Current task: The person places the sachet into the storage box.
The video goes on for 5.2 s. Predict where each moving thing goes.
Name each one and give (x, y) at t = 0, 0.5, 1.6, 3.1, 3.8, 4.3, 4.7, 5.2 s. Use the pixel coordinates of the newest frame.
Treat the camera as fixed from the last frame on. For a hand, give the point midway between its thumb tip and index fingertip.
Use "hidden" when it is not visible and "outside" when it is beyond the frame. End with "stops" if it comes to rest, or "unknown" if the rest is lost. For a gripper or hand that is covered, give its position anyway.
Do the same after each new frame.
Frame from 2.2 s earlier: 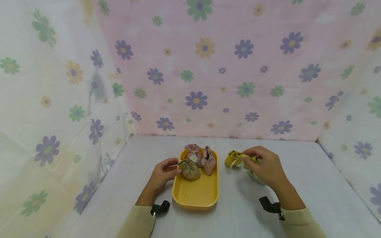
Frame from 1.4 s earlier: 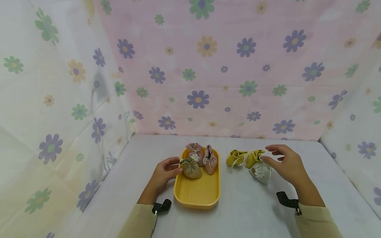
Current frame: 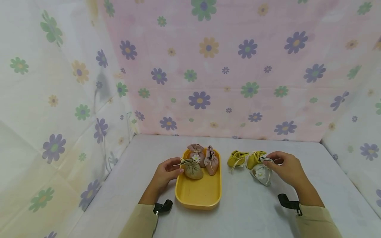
pale blue-green sachet: (262, 173) (261, 173) (257, 170) (234, 164) (217, 168) (213, 170) (212, 171) (211, 173)
right hand: (260, 160) (259, 161) (255, 157) (231, 150) (215, 155) (211, 156) (209, 158) (208, 161)

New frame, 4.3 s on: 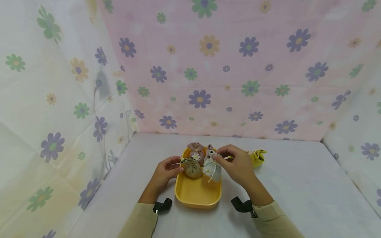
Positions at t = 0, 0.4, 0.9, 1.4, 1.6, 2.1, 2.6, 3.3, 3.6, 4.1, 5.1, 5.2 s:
right hand: (211, 155) (209, 157) (208, 160) (207, 161) (207, 163) (207, 163) (211, 160) (227, 147) (230, 146) (235, 146) (232, 153) (232, 153)

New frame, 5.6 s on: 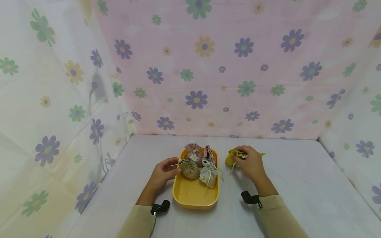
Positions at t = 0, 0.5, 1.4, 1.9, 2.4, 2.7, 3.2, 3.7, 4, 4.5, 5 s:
yellow sachet: (232, 159) (231, 159) (231, 160) (230, 160) (229, 159) (229, 158) (227, 159) (225, 160) (223, 162) (220, 163) (213, 168)
right hand: (229, 153) (229, 153) (229, 152) (228, 151) (228, 149) (228, 149) (225, 149) (222, 150) (220, 152) (217, 154) (208, 159)

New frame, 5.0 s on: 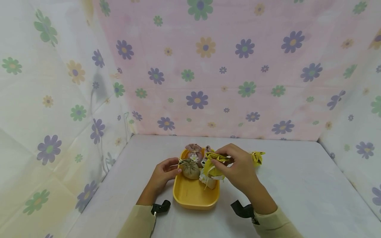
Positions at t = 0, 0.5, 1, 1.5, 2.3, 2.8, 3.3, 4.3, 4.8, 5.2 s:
yellow sachet: (214, 168) (202, 176) (193, 181) (186, 188) (185, 191) (185, 191) (187, 194) stops
right hand: (209, 159) (195, 167) (186, 173) (179, 180) (176, 184) (179, 181) (196, 170) (228, 151) (243, 146) (249, 147)

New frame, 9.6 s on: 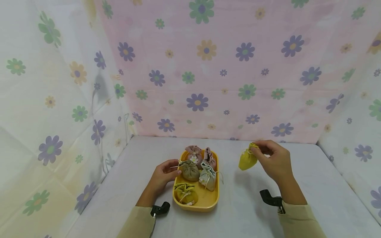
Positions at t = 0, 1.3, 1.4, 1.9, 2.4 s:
yellow sachet: (248, 159) (221, 179) (218, 182) (207, 191) (207, 195)
right hand: (248, 146) (217, 166) (214, 168) (202, 179) (201, 186)

